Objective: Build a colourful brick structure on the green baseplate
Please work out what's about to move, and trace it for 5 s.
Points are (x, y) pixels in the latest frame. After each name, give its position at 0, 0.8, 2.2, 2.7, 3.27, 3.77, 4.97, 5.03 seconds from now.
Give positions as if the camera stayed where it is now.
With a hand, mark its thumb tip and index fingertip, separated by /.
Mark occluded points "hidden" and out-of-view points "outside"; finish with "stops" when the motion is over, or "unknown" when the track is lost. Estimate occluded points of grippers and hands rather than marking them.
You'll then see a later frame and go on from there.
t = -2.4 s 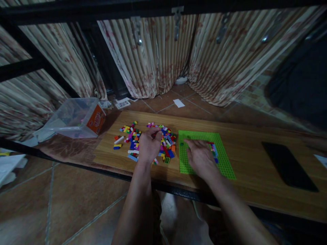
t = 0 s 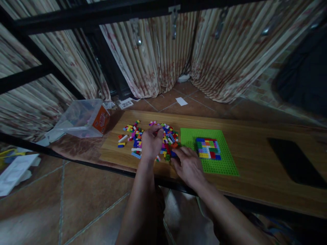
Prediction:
dark green square brick: (168, 157) (208, 141) hidden hidden hidden hidden hidden hidden
left hand: (162, 130)/(164, 128) (174, 133)/(176, 131) (210, 157)/(217, 153) (210, 159)/(216, 153) (211, 160)/(215, 155) (213, 161)/(216, 156) (170, 127)/(173, 121) (170, 127)/(175, 119)
right hand: (173, 159)/(171, 152) (213, 139)/(207, 139) (221, 148)/(217, 150) (222, 148)/(219, 150) (217, 150)/(218, 151) (223, 147)/(223, 149) unknown

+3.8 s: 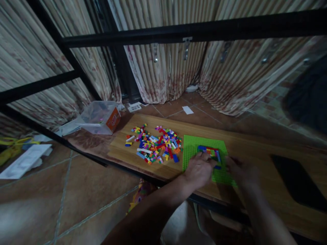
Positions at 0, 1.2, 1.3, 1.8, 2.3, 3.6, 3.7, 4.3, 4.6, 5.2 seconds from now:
left hand: (212, 168)/(216, 165) (175, 131)/(178, 126) (175, 131)/(180, 125) (182, 134)/(188, 129) (183, 134)/(189, 130) (169, 128)/(174, 123) (164, 127)/(169, 122) (155, 124)/(157, 120) (159, 122)/(161, 119) (201, 150)/(204, 149)

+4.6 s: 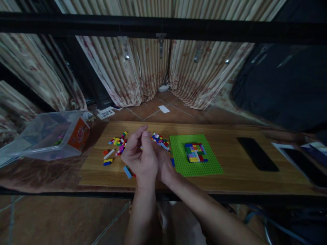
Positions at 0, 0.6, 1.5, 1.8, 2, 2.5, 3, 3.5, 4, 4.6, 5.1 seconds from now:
small white brick: hidden (221, 148) (173, 165) (166, 162) (163, 158) hidden hidden hidden hidden hidden hidden
left hand: (147, 132)/(148, 127) (191, 150)/(193, 147) (153, 137)/(153, 135) (149, 137)/(149, 134) (148, 136)/(149, 134) (145, 136)/(145, 133) (157, 141)/(158, 142) (146, 139)/(148, 138) (129, 137)/(129, 135) (121, 137)/(122, 135) (119, 137)/(120, 135)

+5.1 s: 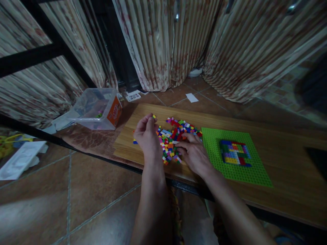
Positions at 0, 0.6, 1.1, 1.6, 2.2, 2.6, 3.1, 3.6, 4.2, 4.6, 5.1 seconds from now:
small lime green brick: hidden (210, 137) (232, 142) (245, 145) (263, 148) (280, 155) (255, 159) (250, 159) (249, 159) (272, 157) (264, 158)
small green brick: hidden hidden (227, 139) (248, 141) (259, 146) hidden hidden hidden hidden hidden (255, 156)
left hand: (153, 117)/(153, 116) (209, 136)/(208, 139) (233, 144)/(230, 146) (248, 147)/(246, 149) (263, 152)/(258, 153) (247, 146)/(240, 146) (237, 150)/(236, 152) (233, 153)/(236, 156) (233, 153)/(237, 157) (236, 156)/(241, 157) (258, 163)/(258, 158)
right hand: (180, 147)/(174, 147) (207, 139)/(204, 135) (236, 142)/(228, 141) (256, 145)/(246, 143) (268, 147)/(259, 146) (283, 154)/(274, 154) (256, 162)/(250, 162) (252, 161)/(248, 160) (247, 161)/(249, 163) (271, 157)/(266, 160) (268, 158)/(257, 159)

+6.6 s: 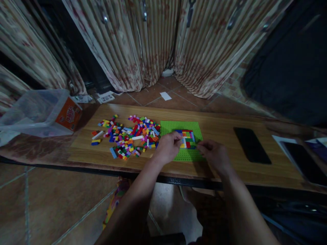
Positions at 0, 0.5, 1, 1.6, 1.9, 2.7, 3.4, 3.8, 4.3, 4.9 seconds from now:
left hand: (181, 142)/(184, 142) (181, 142)/(185, 142) (184, 145)/(186, 142) (190, 143)/(191, 141) (168, 131)/(171, 127) (137, 138)/(144, 136) (136, 140)/(141, 135) (160, 134)/(162, 132) (178, 143)/(176, 135) (179, 144)/(176, 134)
right hand: (197, 146)/(197, 147) (194, 145)/(196, 145) (197, 141)/(195, 142) (196, 140)/(194, 141) (201, 138)/(199, 138) (145, 152)/(142, 153) (145, 150)/(144, 153) (202, 140)/(198, 142) (198, 144)/(194, 147) (196, 143)/(193, 144)

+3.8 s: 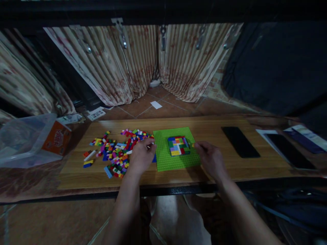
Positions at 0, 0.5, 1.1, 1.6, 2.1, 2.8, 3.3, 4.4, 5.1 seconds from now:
long red brick: (131, 144) (131, 144) (131, 144) (131, 144) (131, 144) (133, 142) (134, 141) (176, 139) (177, 140)
left hand: (154, 145)/(156, 142) (173, 151)/(170, 143) (174, 152)/(170, 143) (177, 155)/(175, 146) (156, 145)/(158, 140) (133, 149)/(134, 146) (134, 143)/(134, 140) (170, 140)/(174, 138) (172, 140)/(176, 140)
right hand: (194, 145)/(191, 148) (192, 149)/(189, 152) (190, 148)/(187, 150) (196, 146)/(195, 154) (189, 146)/(191, 145) (189, 143)/(190, 144) (191, 142)/(191, 142) (181, 138)/(178, 139) (182, 138)/(178, 138)

